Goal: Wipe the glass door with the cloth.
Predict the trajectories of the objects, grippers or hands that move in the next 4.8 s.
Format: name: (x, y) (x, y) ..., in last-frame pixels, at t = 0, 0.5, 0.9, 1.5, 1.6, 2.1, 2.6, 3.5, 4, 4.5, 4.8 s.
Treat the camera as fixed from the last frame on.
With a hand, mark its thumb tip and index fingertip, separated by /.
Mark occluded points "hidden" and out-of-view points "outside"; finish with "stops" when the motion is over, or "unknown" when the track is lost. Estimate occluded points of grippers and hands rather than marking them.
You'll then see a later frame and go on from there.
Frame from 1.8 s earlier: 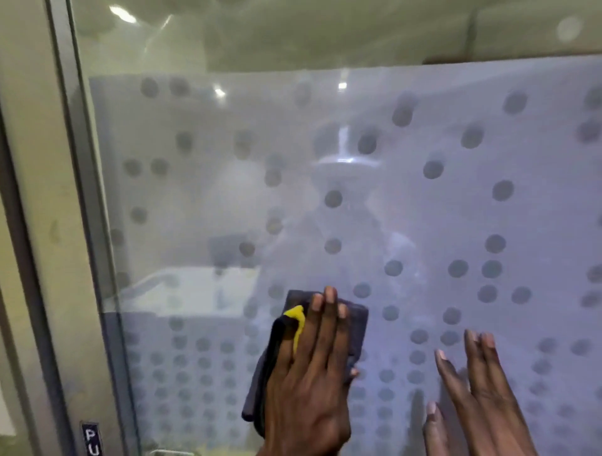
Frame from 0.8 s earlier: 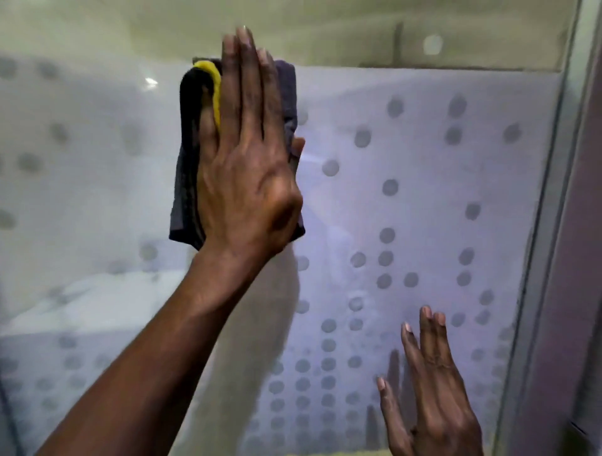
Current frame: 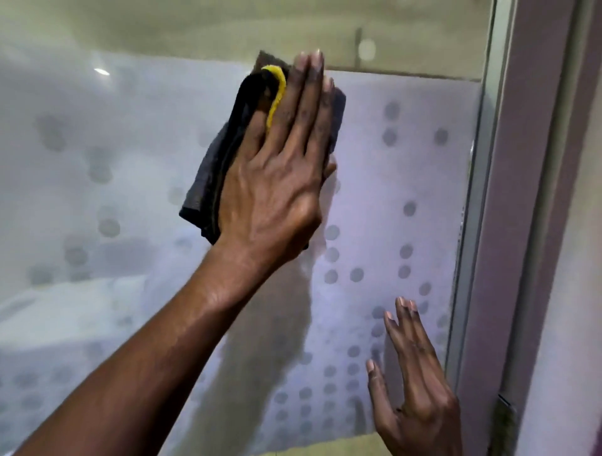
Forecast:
grey and yellow cloth: (262, 146) (311, 228) (343, 262) (384, 164) (395, 222) (351, 336) (124, 372) (216, 328) (218, 278) (219, 225) (221, 193)
left hand: (327, 148)/(318, 72) (352, 227)/(371, 161) (391, 281)/(426, 221) (446, 179)/(456, 115) (450, 240)/(476, 183) (385, 353)/(420, 309) (161, 352)/(121, 307) (274, 328)/(257, 274) unknown
right hand: (376, 360)/(391, 316) (417, 342)/(425, 299) (433, 335)/(461, 287) (463, 336)/(471, 286) (475, 336)/(481, 288) (469, 343)/(487, 298) (341, 390)/(370, 330) (309, 387)/(359, 325) unknown

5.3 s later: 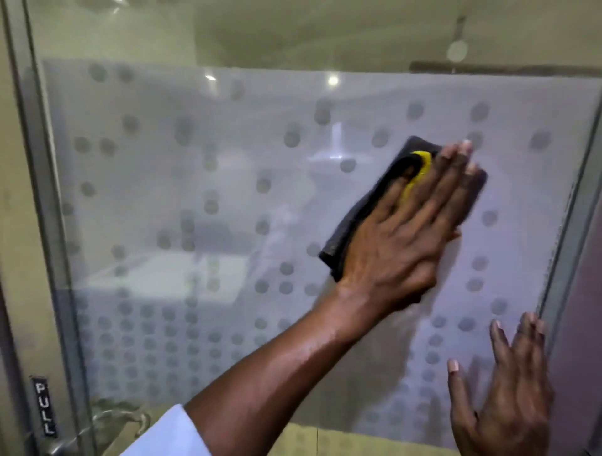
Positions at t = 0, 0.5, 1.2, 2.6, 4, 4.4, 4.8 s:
grey and yellow cloth: (395, 207) (274, 173) (454, 291) (334, 352) (193, 332) (149, 342) (166, 418)
left hand: (441, 216)/(455, 160) (303, 133)/(267, 84) (504, 323)/(548, 272) (375, 379)/(400, 337) (225, 330)/(218, 286) (153, 318)/(142, 277) (141, 367)/(176, 346)
right hand: (457, 356)/(501, 321) (466, 358)/(504, 318) (542, 389)/(554, 330) (426, 363)/(438, 320) (381, 368)/(393, 328) (359, 370)/(383, 330) (196, 408)/(226, 365)

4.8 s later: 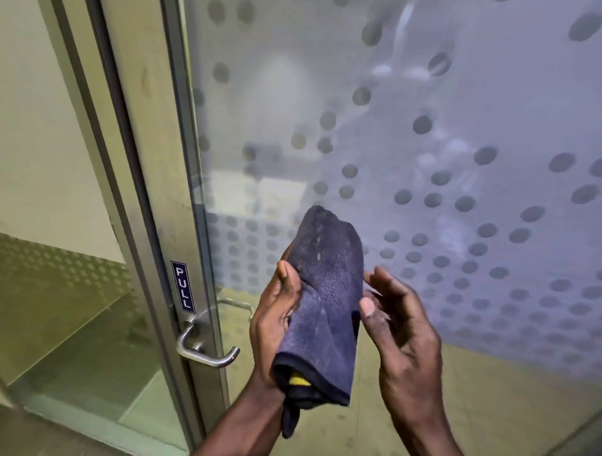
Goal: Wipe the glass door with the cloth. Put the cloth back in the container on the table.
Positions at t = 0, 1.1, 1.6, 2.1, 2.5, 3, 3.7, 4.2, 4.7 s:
grey and yellow cloth: (320, 308) outside outside outside hidden hidden hidden hidden hidden
left hand: (303, 260)/(312, 248) outside/(265, 427) outside outside unknown
right hand: (365, 304)/(375, 271) outside/(313, 387) outside outside unknown

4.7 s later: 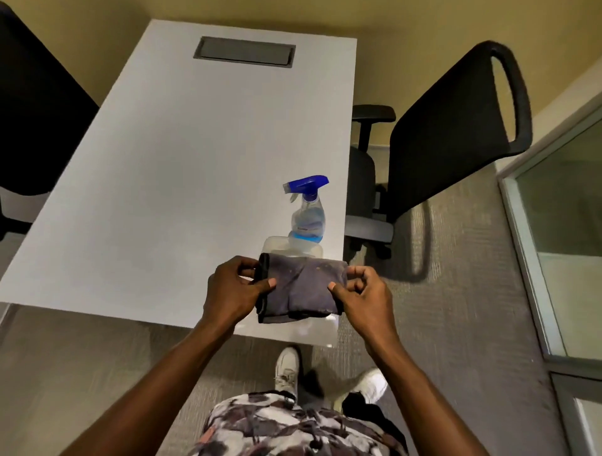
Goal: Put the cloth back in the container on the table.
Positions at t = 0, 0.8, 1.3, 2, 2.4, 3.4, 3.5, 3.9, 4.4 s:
grey and yellow cloth: (301, 288) (291, 296) stops
spray bottle with blue trigger head: (308, 211) (308, 211) (308, 211) (305, 211) (309, 201) (288, 254) stops
left hand: (273, 279)/(258, 263) (265, 286)/(257, 277) (267, 291)/(248, 275) (261, 296)/(248, 291) (261, 295)/(247, 291) (262, 295)/(246, 289) (262, 294)/(246, 289) (261, 294)/(246, 288) (285, 300)/(271, 286)
right hand: (333, 283)/(344, 273) (300, 300)/(311, 288) (313, 286)/(316, 280) (299, 208)/(316, 195) (302, 200)/(324, 187) (284, 255)/(305, 242) (284, 256)/(304, 242) (285, 256)/(304, 240) (353, 318)/(369, 300)

